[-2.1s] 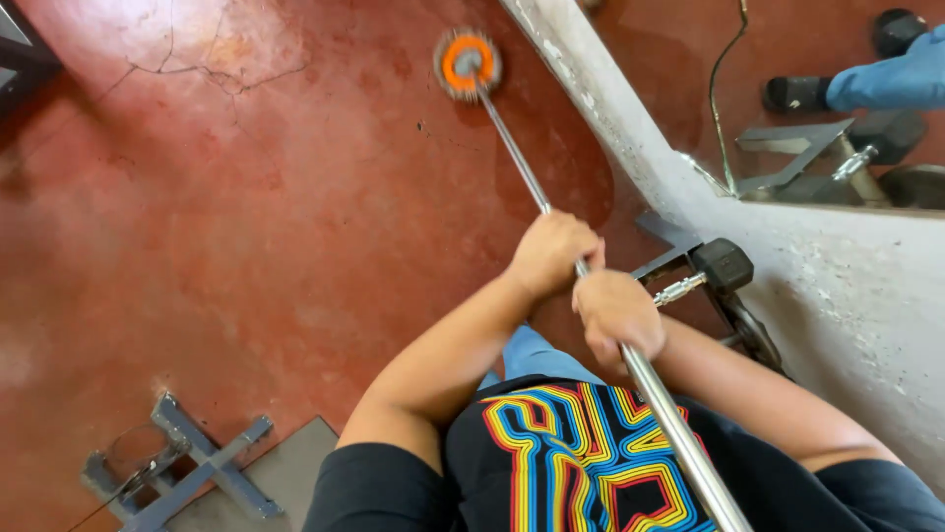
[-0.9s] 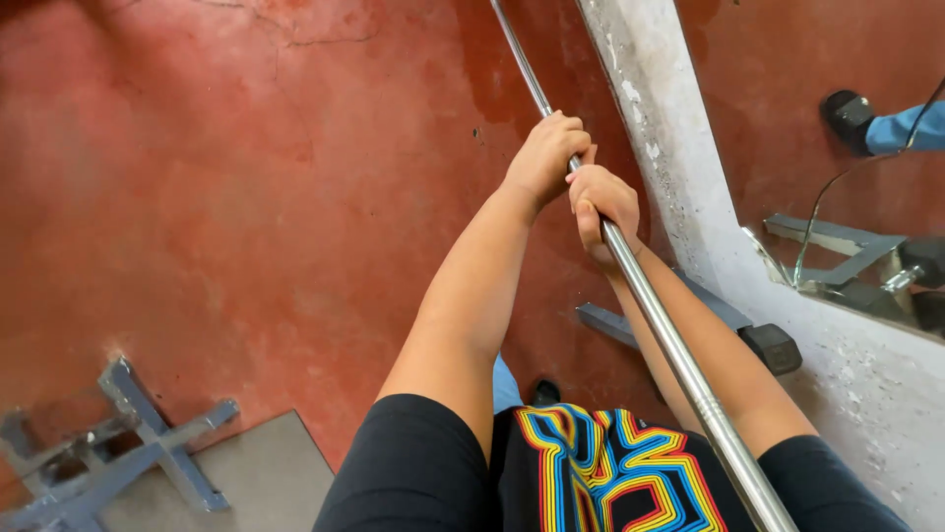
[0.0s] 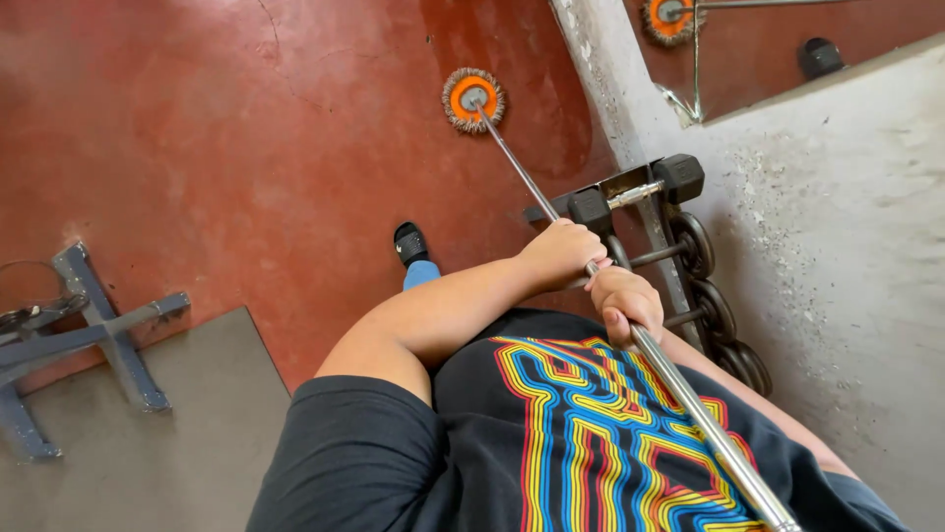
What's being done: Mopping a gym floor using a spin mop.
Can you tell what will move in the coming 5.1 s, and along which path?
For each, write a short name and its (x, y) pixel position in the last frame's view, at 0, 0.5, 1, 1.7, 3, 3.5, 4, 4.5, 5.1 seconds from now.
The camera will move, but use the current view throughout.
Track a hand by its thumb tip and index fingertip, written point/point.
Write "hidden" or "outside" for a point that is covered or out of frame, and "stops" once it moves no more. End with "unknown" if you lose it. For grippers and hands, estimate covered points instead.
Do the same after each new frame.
spin mop with orange head and steel handle: (549, 211) (479, 55) (407, 30) outside (387, 158) (348, 36) outside (297, 65) (482, 296)
left hand: (598, 267)/(585, 265) (525, 121)/(518, 122) (472, 109)/(467, 108) outside (452, 200)/(440, 204) (409, 104)/(403, 102) (344, 66)/(352, 64) (364, 127)/(358, 122) (511, 342)/(515, 332)
right hand: (607, 310)/(603, 318) (500, 111)/(506, 137) (408, 83)/(427, 113) outside (393, 243)/(414, 255) (347, 86)/(373, 105) (245, 32)/(262, 45) (277, 136)/(279, 139) (509, 416)/(493, 409)

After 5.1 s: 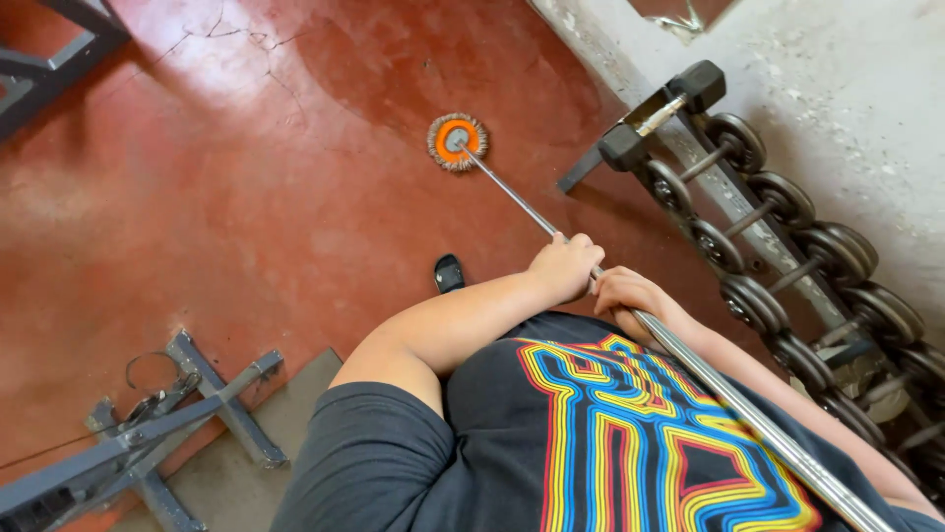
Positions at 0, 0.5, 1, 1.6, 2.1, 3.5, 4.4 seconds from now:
spin mop with orange head and steel handle: (549, 228) (528, 147) (518, 70) (609, 63) (673, 84) (665, 37) (662, 200)
left hand: (588, 275)/(589, 265) (572, 213)/(574, 207) (566, 143)/(559, 141) (666, 143)/(657, 137) (673, 169)/(650, 171) (707, 138)/(694, 134) (694, 249)/(669, 250)
right hand: (611, 304)/(594, 310) (600, 212)/(578, 222) (582, 113)/(564, 122) (707, 116)/(697, 108) outside (920, 157)/(924, 191) (803, 376)/(783, 378)

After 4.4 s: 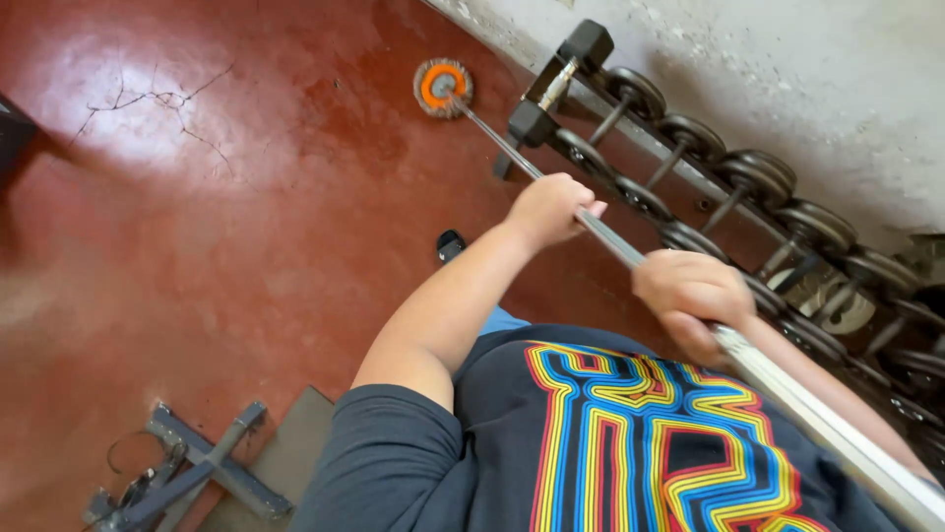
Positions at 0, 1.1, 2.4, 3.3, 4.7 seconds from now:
spin mop with orange head and steel handle: (530, 170) (509, 233) (385, 271) (141, 241) (159, 356)
left hand: (594, 208)/(572, 215) (567, 258)/(560, 261) (482, 253)/(463, 272) (261, 233)/(248, 243) (295, 300)/(283, 320)
right hand: (659, 319)/(654, 323) (810, 449)/(826, 466) (562, 399)/(566, 399) (239, 301)/(258, 307) (242, 472)/(300, 446)

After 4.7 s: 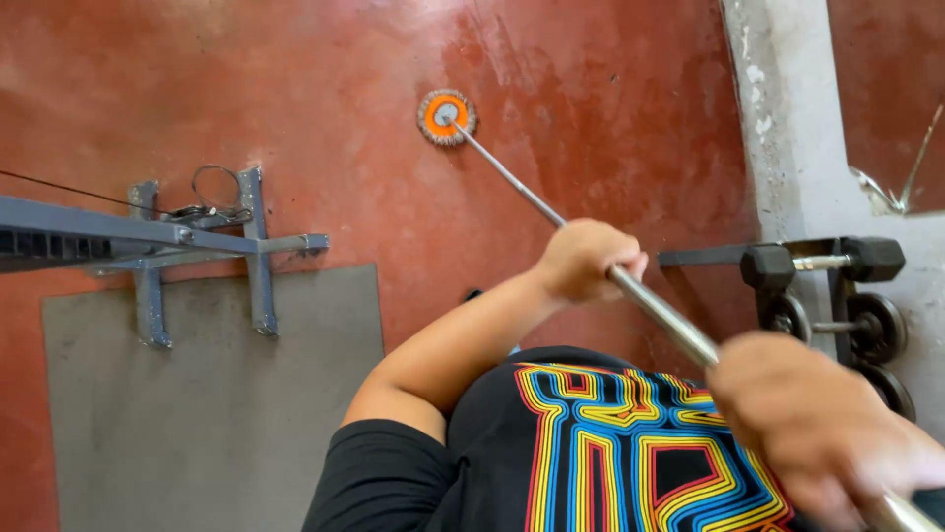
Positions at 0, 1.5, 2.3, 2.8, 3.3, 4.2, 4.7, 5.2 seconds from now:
spin mop with orange head and steel handle: (554, 217) outside outside (380, 97) (335, 126) (189, 147) (79, 131) (75, 17)
left hand: (632, 261)/(614, 267) outside outside (474, 129)/(466, 127) (432, 164)/(420, 163) (249, 149)/(243, 160) (200, 129)/(194, 150) (219, 20)/(217, 42)
right hand: (735, 422)/(739, 428) outside outside (581, 212)/(596, 216) (501, 231)/(521, 235) unknown

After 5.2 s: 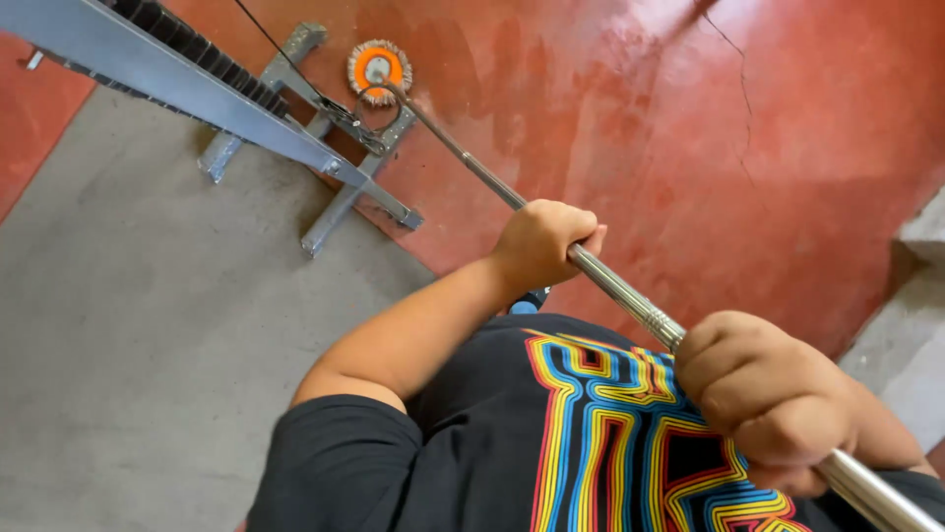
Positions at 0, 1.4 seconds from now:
spin mop with orange head and steel handle: (514, 199) (488, 158)
left hand: (592, 225)/(572, 237) (566, 145)/(551, 168)
right hand: (738, 456)/(748, 449) (719, 261)/(743, 264)

